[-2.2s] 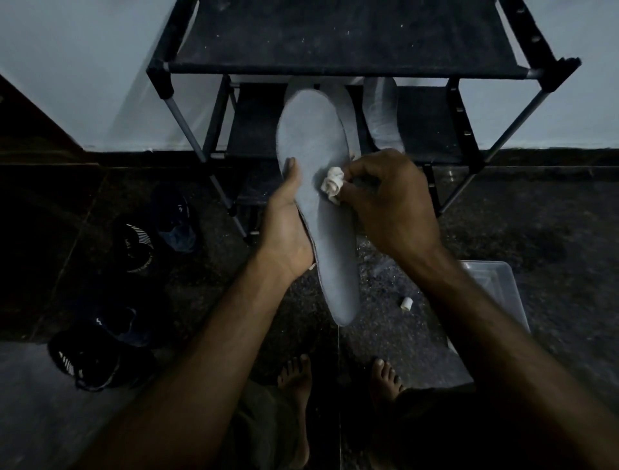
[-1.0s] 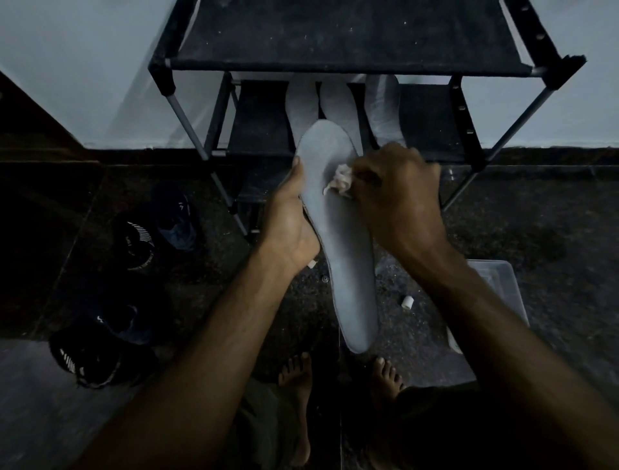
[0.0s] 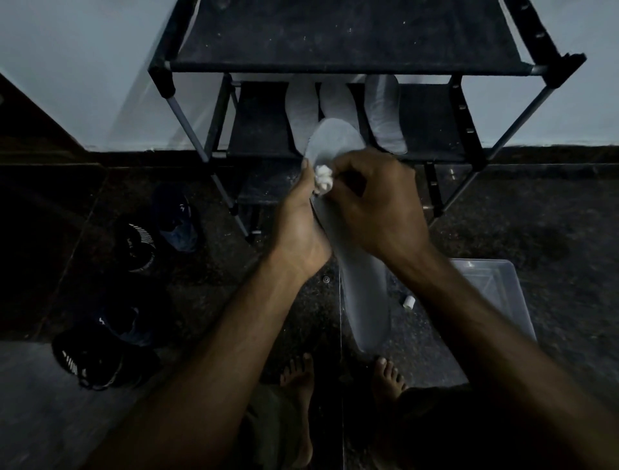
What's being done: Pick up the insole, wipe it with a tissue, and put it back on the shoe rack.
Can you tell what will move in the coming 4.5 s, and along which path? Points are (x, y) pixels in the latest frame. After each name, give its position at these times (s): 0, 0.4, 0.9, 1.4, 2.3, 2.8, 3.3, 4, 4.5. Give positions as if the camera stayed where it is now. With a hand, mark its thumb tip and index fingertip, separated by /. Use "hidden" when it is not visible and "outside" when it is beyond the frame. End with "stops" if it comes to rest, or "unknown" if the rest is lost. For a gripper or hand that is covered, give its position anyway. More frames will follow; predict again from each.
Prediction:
plain gray insole: (350, 247) (354, 246) (367, 243) (363, 242) (350, 242) (343, 254) (353, 240) (359, 257) (349, 263)
crumpled white tissue: (323, 179) (329, 171) (343, 151) (364, 152) (343, 183) (316, 207) (333, 184) (348, 153) (325, 180)
left hand: (309, 165)/(343, 166) (322, 169)/(348, 170) (330, 172)/(351, 168) (323, 171)/(351, 163) (312, 167)/(330, 174) (301, 168)/(326, 174) (305, 164)/(331, 168) (328, 168)/(339, 162) (318, 165)/(338, 173)
right hand: (324, 176)/(321, 172) (329, 169)/(328, 167) (348, 149)/(347, 145) (362, 151)/(363, 146) (351, 181)/(347, 187) (318, 203)/(314, 204) (330, 191)/(338, 186) (352, 153)/(350, 155) (331, 173)/(326, 171)

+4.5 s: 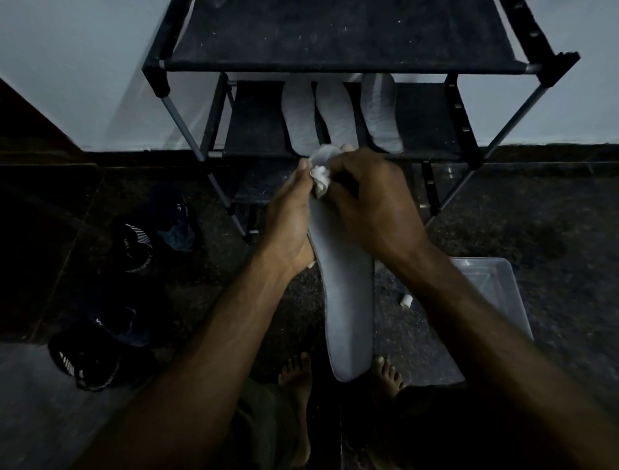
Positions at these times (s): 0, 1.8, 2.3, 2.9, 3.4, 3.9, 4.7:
plain gray insole: (344, 262) (336, 267) (352, 260) (333, 252) (329, 247) (330, 244) (318, 210)
crumpled white tissue: (320, 179) (305, 205) (324, 184) (317, 222) (346, 179) (342, 180) (339, 171)
left hand: (313, 164)/(334, 172) (298, 159)/(329, 172) (306, 160)/(341, 170) (290, 156)/(320, 167) (280, 150)/(314, 154) (290, 153)/(320, 153) (294, 161)/(325, 171)
right hand: (326, 172)/(321, 170) (308, 203)/(302, 202) (328, 181)/(323, 181) (319, 222)/(314, 222) (345, 184)/(344, 179) (341, 186)/(341, 183) (344, 172)/(343, 166)

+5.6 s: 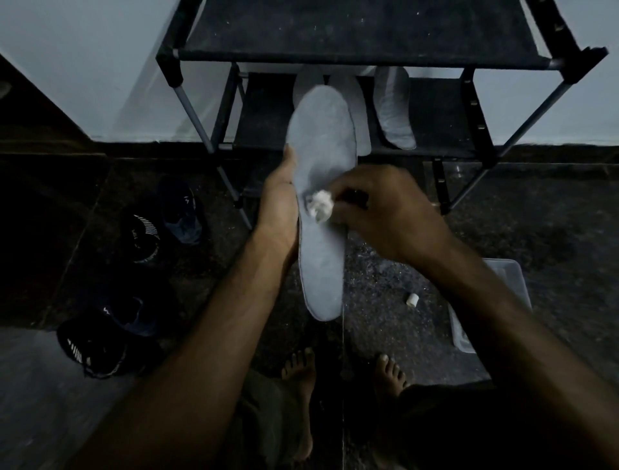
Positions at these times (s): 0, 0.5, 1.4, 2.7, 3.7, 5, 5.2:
plain gray insole: (319, 186) (327, 238) (318, 189) (330, 164) (343, 135) (322, 135) (317, 133)
crumpled white tissue: (320, 205) (312, 213) (316, 217) (352, 166) (349, 165) (310, 215) (315, 216)
left hand: (293, 152)/(337, 165) (296, 151)/(331, 166) (295, 148)/(331, 164) (293, 140)/(338, 145) (317, 160)/(350, 158) (299, 149)/(342, 157) (296, 147)/(333, 146)
right hand: (327, 207)/(321, 201) (315, 216)/(307, 210) (317, 216)/(311, 218) (352, 174)/(347, 165) (350, 168)/(351, 161) (313, 219)/(307, 220) (320, 219)/(311, 214)

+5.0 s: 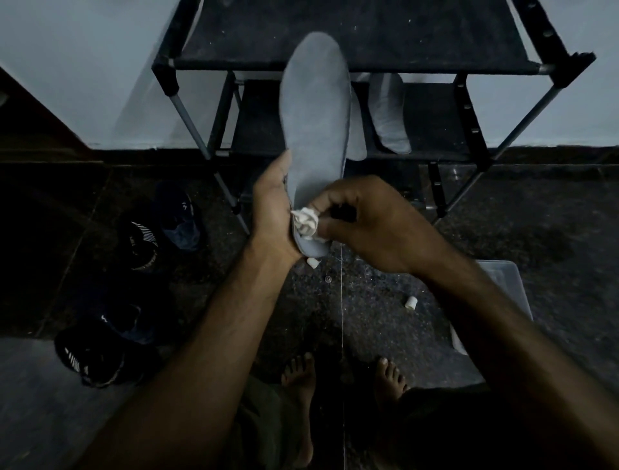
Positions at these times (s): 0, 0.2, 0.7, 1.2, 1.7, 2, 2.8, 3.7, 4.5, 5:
plain gray insole: (316, 143) (311, 141) (332, 147) (388, 153) (489, 14) outside (464, 19) stops
crumpled white tissue: (306, 222) (310, 222) (361, 179) (418, 185) (517, 46) outside (487, 27) (529, 18) (430, 135) (424, 134)
left hand: (293, 157)/(336, 164) (291, 154)/(327, 153) (314, 158)/(354, 163) (371, 157)/(397, 174) (460, 11)/(473, 21) outside (449, 14)/(442, 25) (429, 10)/(431, 8) (388, 131)/(384, 143) (389, 143)/(390, 149)
right hand: (308, 226)/(302, 227) (315, 226)/(306, 221) (362, 188)/(358, 184) (419, 191)/(413, 184) (512, 55)/(505, 58) (513, 0)/(512, 7) (479, 33)/(485, 35) (522, 31)/(524, 38) (425, 140)/(426, 145) (419, 141)/(422, 143)

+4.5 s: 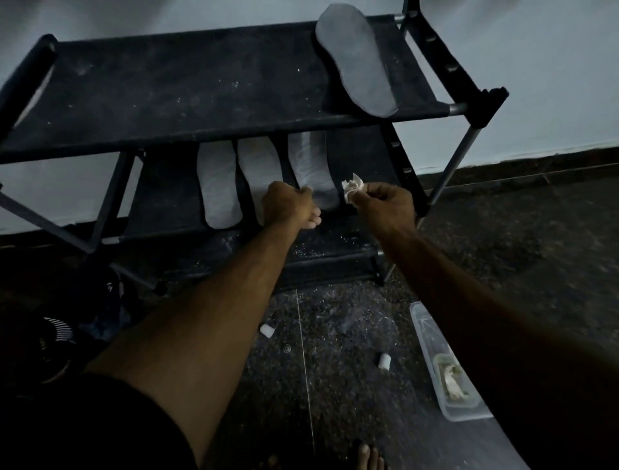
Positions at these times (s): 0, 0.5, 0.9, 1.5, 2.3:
crumpled white tissue: (353, 188) (346, 188) (345, 189) (312, 230) (162, 382)
gray insole with white scribbles: (310, 165) (315, 169) (328, 203) (281, 239) (147, 378)
left hand: (307, 186)/(307, 199) (311, 199)/(314, 207) (322, 232)/(323, 240) (216, 220)/(266, 231) (45, 299)/(164, 268)
right hand: (348, 194)/(350, 201) (343, 195)/(345, 198) (340, 200)/(346, 203) (305, 243)/(307, 235) (161, 402)/(159, 374)

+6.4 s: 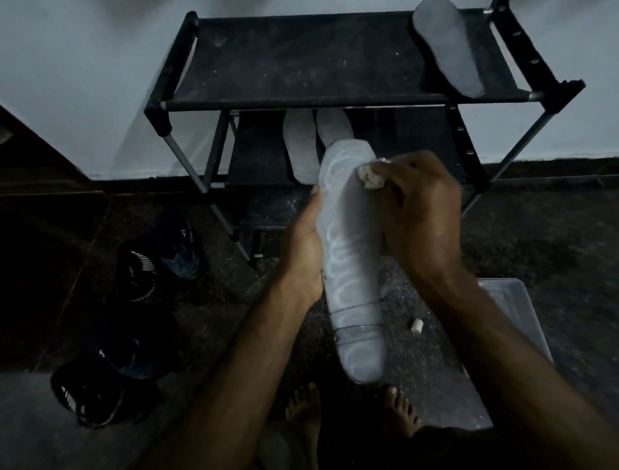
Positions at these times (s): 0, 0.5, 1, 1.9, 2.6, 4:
crumpled white tissue: (370, 175) (340, 192) (329, 200) (373, 175) (356, 185) (363, 180)
gray insole with white scribbles: (350, 260) (342, 258) (337, 259) (353, 269) (341, 268) (344, 280)
left hand: (324, 189)/(350, 197) (320, 191)/(350, 197) (320, 191)/(343, 203) (337, 187)/(362, 200) (328, 195)/(341, 187) (345, 233)/(351, 182)
right hand: (381, 173)/(374, 170) (355, 193)/(344, 189) (347, 198)/(335, 196) (381, 180)/(377, 175) (361, 186)/(355, 175) (380, 183)/(365, 173)

